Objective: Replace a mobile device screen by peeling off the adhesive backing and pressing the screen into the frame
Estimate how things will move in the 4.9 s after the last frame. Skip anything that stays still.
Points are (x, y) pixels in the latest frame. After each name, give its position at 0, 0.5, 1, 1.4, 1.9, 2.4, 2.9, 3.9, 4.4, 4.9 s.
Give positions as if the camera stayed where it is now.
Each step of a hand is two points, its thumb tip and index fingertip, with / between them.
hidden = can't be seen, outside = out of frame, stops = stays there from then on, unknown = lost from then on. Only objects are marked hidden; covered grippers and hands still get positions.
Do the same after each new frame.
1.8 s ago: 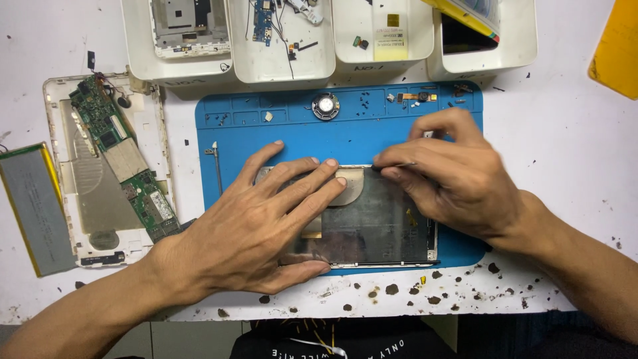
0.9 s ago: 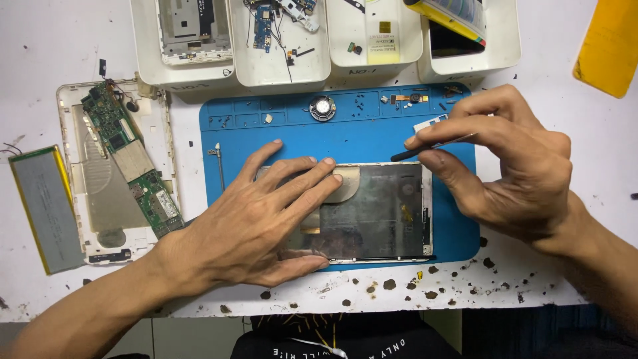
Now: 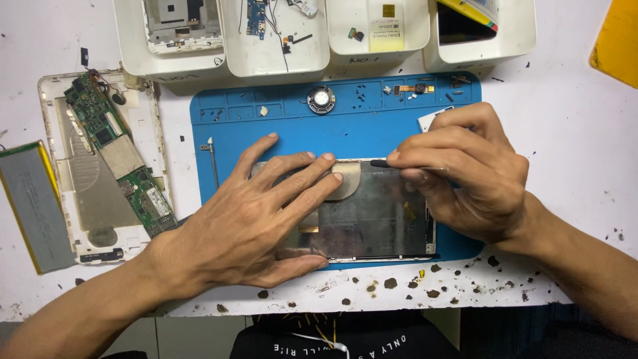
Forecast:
small metal pry tool with black tip: (397, 166) (396, 168) (391, 170) (398, 171) (387, 168) (389, 167) (397, 167) (401, 157) (412, 162) (410, 163)
left hand: (328, 263)/(337, 177) (329, 264)/(330, 191) stops
right hand: (404, 171)/(396, 160) (400, 176)/(389, 163) (382, 180)/(376, 164) (400, 179)/(399, 169) (379, 175)/(375, 159) (381, 169)/(378, 159) (396, 174)/(390, 161) (393, 161)/(391, 156) (412, 165)/(404, 155) (404, 170)/(402, 158)

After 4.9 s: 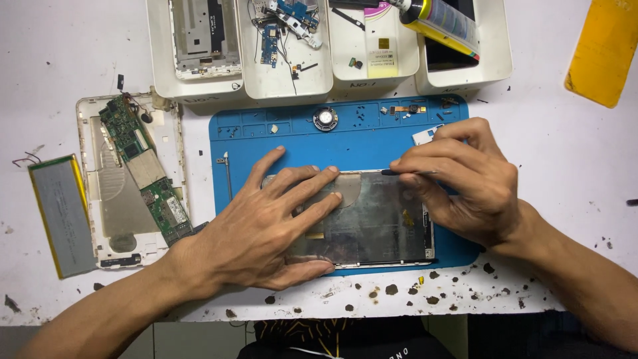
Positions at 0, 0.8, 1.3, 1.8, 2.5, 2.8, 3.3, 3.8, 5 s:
small metal pry tool with black tip: (406, 173) (399, 178) (388, 176) (396, 172) (393, 179) (386, 177) (396, 175) (396, 179) (405, 170)
right hand: (400, 178)/(398, 168) (392, 183)/(390, 169) (379, 178)/(376, 170) (395, 172)/(387, 162) (387, 185)/(381, 172) (376, 180)/(372, 169) (393, 182)/(388, 167) (394, 184)/(387, 170) (401, 174)/(397, 163)

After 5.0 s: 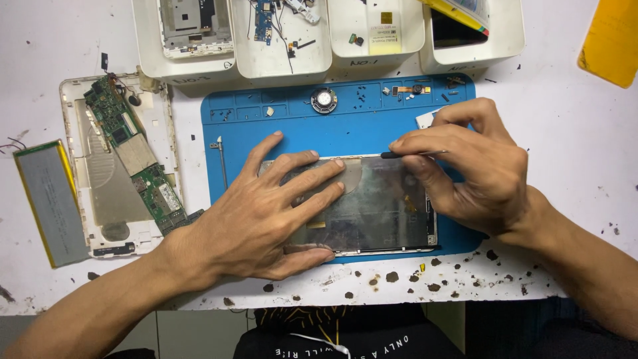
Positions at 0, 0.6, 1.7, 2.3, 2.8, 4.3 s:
small metal pry tool with black tip: (409, 154) (400, 153) (403, 164) (403, 163) (414, 155) (436, 152)
right hand: (403, 157)/(400, 147) (389, 159)/(388, 149) (394, 171)/(390, 155) (390, 171)/(387, 160) (402, 159)/(402, 152) (433, 154)/(427, 147)

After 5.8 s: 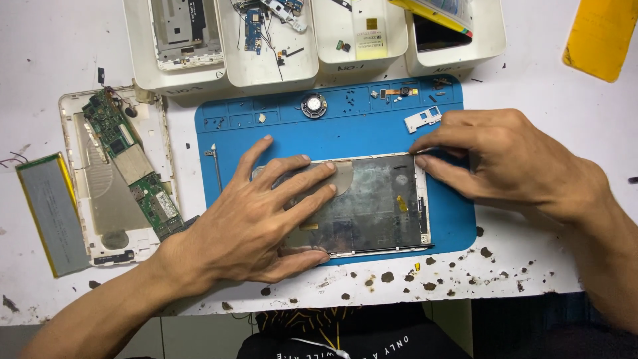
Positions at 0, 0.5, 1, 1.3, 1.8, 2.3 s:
small metal pry tool with black tip: (429, 150) (428, 151) (442, 137) (445, 139) (429, 155) (434, 150)
right hand: (422, 165)/(410, 149) (420, 161)/(407, 147) (447, 143)/(420, 138) (433, 148)/(429, 131) (417, 162)/(422, 146) (425, 158)/(424, 142)

